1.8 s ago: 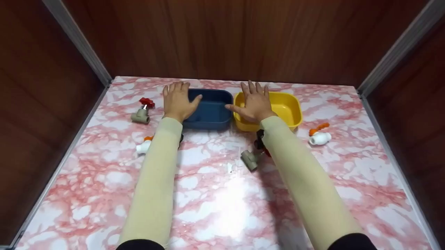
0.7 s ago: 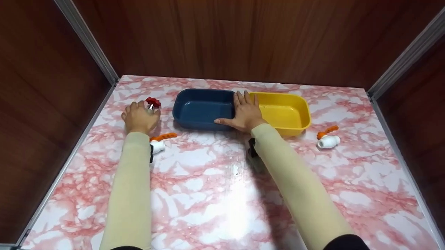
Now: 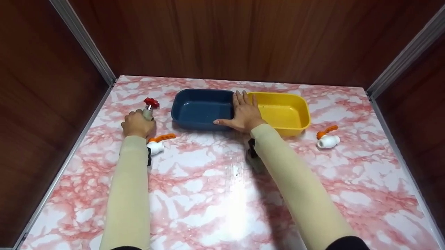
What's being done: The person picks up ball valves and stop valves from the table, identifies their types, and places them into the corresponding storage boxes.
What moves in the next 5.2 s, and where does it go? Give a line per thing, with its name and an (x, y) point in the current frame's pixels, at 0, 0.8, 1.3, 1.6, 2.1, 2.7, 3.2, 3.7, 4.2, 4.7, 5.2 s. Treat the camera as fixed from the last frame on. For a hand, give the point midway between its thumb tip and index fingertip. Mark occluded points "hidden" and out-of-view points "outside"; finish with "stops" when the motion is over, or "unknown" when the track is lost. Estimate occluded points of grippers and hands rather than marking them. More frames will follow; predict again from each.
grey stop valve with red handwheel: (147, 112) (146, 112) (146, 114) (145, 115) (145, 114) (148, 109) (152, 104) (158, 100) (164, 98) (167, 96) (169, 95)
left hand: (152, 117) (151, 112) (153, 113) (148, 111) (150, 110) (153, 104) (156, 101) (162, 97) (169, 93) (171, 92) (173, 90)

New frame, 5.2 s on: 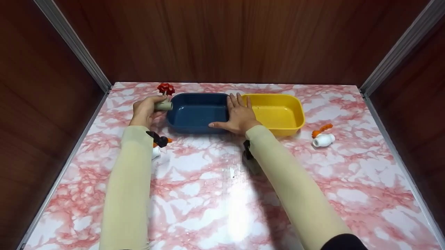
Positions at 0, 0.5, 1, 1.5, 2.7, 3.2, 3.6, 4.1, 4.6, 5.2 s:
grey stop valve with red handwheel: (163, 100) (166, 99) (168, 99) (172, 99) (177, 99) (179, 100) (181, 101) (182, 102) (183, 103) (185, 105)
left hand: (167, 95) (171, 95) (173, 94) (176, 95) (182, 94) (184, 95) (186, 96) (187, 96) (188, 98) (189, 100)

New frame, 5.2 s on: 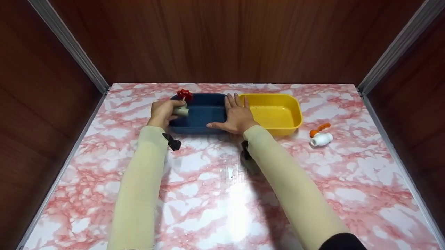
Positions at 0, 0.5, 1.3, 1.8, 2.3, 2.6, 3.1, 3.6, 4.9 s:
grey stop valve with red handwheel: (182, 106) (183, 107) (185, 109) (185, 110) (185, 111) (185, 111) (186, 112) stops

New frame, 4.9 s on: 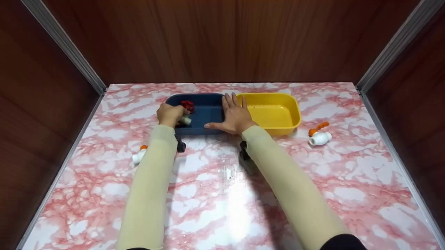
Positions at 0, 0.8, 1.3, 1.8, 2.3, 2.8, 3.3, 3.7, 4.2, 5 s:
left hand: (186, 110) (186, 110) (187, 112) (186, 109) (184, 108) (185, 109) (183, 107) (182, 106) (174, 94) (183, 109)

